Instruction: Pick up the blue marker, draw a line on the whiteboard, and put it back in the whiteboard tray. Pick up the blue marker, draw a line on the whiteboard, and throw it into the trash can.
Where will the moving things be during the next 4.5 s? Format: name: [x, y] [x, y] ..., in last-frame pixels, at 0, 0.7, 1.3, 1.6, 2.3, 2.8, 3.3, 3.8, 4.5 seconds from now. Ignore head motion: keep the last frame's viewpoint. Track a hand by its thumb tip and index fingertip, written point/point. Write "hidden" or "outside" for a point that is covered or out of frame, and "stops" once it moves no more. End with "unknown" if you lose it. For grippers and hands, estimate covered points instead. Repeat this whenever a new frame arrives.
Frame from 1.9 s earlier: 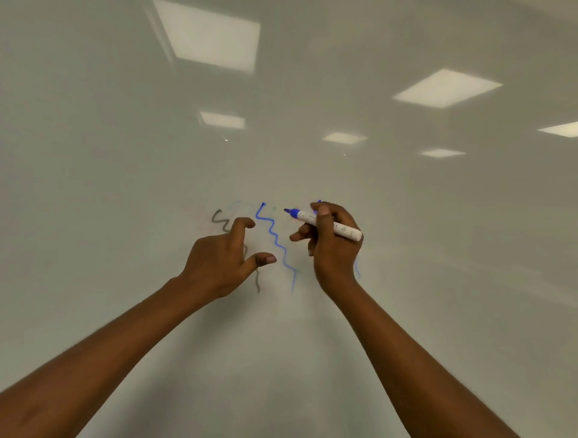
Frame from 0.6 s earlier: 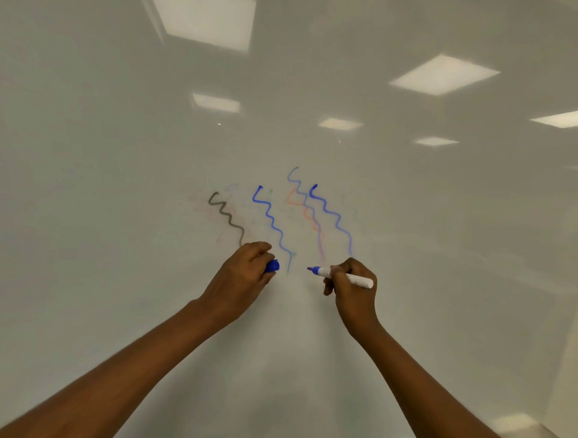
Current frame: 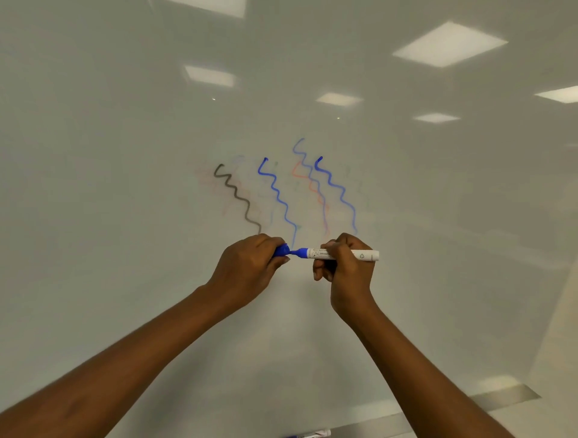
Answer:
blue-capped marker with black stripe: [336, 255] [331, 260] [334, 264] [340, 276] [293, 349] [202, 385] outside outside outside
left hand: [287, 260]/[280, 249] [285, 252]/[287, 250] [298, 272]/[296, 269] [306, 280]/[302, 277] [271, 344]/[269, 335] [173, 395]/[165, 368] outside outside outside
right hand: [328, 246]/[328, 254] [323, 249]/[326, 260] [324, 255]/[328, 267] [329, 257]/[327, 280] [299, 355]/[304, 335] [221, 389]/[220, 372] outside outside outside

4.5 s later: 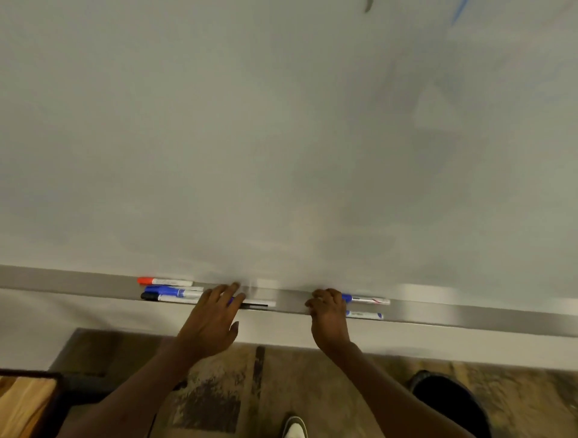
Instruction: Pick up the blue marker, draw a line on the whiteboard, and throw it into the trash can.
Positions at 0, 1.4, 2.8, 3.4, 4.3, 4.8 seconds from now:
white marker with blue cap and blue accents: [356, 315] [337, 219] outside hidden outside outside
left hand: [234, 333]/[238, 300] [322, 210]/[327, 198] outside outside outside outside
right hand: [316, 312]/[309, 307] [325, 247]/[331, 228] unknown

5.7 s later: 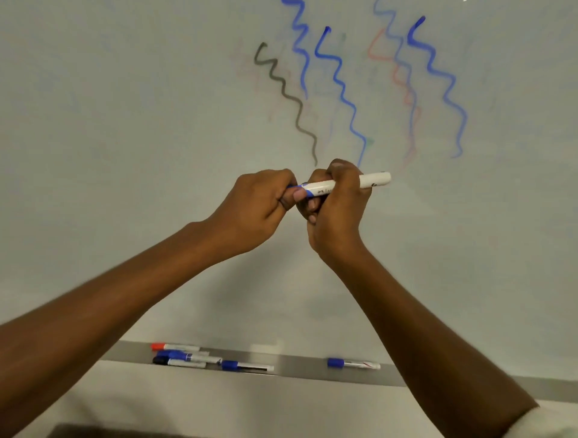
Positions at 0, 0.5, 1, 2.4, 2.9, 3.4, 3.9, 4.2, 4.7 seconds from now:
white marker with blue cap and blue accents: [340, 185] [288, 233] [237, 292] [240, 365] stops
blue-capped marker with red-printed label: [353, 364] [353, 364] [353, 364] [353, 364] [353, 364] [351, 324] [345, 304] [341, 281] [350, 219]
left hand: [298, 182]/[288, 193] [266, 237]/[260, 230] [220, 294]/[212, 285] [221, 388]/[221, 362] [246, 391]/[251, 368] [301, 385]/[303, 371] [320, 379]/[317, 354] [309, 349]/[309, 333] [318, 247]/[306, 245]
right hand: [325, 174]/[330, 187] [280, 230]/[298, 211] [251, 290]/[252, 276] [255, 369]/[257, 364] [302, 378]/[305, 375] [359, 386]/[360, 374] [349, 375]/[341, 359] [327, 346]/[321, 332] [326, 250]/[322, 242]

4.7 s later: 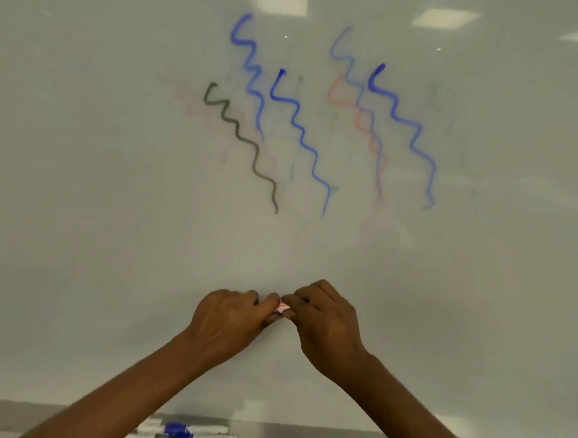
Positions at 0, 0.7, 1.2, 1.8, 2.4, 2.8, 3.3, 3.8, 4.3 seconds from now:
blue-capped marker with red-printed label: [283, 308] [506, 98] [511, 139] [511, 287] [485, 342] hidden hidden outside outside
left hand: [279, 303]/[268, 298] [334, 145]/[305, 125] [322, 169]/[331, 141] [373, 225]/[390, 209] [365, 282]/[364, 260] [361, 414]/[400, 408] outside outside outside
right hand: [289, 306]/[285, 297] [488, 57]/[465, 68] [516, 104]/[491, 110] [473, 271]/[466, 275] [442, 293]/[419, 292] [445, 346]/[399, 412] outside outside outside

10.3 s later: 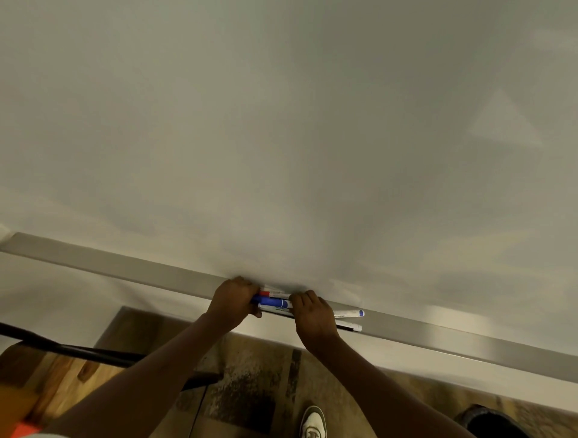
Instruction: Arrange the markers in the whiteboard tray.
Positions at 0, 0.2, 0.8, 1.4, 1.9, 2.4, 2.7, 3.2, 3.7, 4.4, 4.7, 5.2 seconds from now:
red-capped marker: [280, 294] [280, 294] [280, 294] [280, 294] [280, 294] [280, 294] [280, 294] [280, 294] [280, 304] [294, 315] [302, 321] [332, 315]
black-capped marker: [275, 311] [275, 311] [275, 311] [275, 311] [251, 301] [231, 305] [220, 306] [227, 308] [222, 312] [232, 312] [231, 311] [224, 312]
white marker with bright blue cap: [283, 303] [280, 300] [245, 305] [231, 309] [236, 312] [226, 314] [214, 313] [222, 317] [216, 320] [226, 318] [226, 319] [219, 318]
white marker with dark blue cap: hidden hidden [271, 298] [271, 298] [271, 298] [271, 298] [273, 296] [303, 308] [303, 310] [303, 313] [272, 317] [301, 312]
left hand: [263, 312]/[258, 295] [258, 322]/[250, 287] [240, 310]/[229, 309] [218, 324]/[217, 308] [228, 312]/[227, 291] [209, 323]/[212, 306] [195, 324]/[198, 309] [205, 327]/[209, 315] [197, 329]/[201, 316] [209, 328]/[213, 313] [207, 327]/[212, 312] [201, 331]/[205, 312]
right hand: [293, 323]/[294, 307] [291, 315]/[289, 300] [268, 303]/[274, 296] [277, 315]/[279, 301] [262, 300]/[257, 293] [274, 279]/[271, 286] [288, 338]/[285, 315] [315, 347]/[310, 323] [270, 319]/[260, 301] [319, 340]/[311, 321] [280, 322]/[273, 312] [306, 321]/[298, 304]

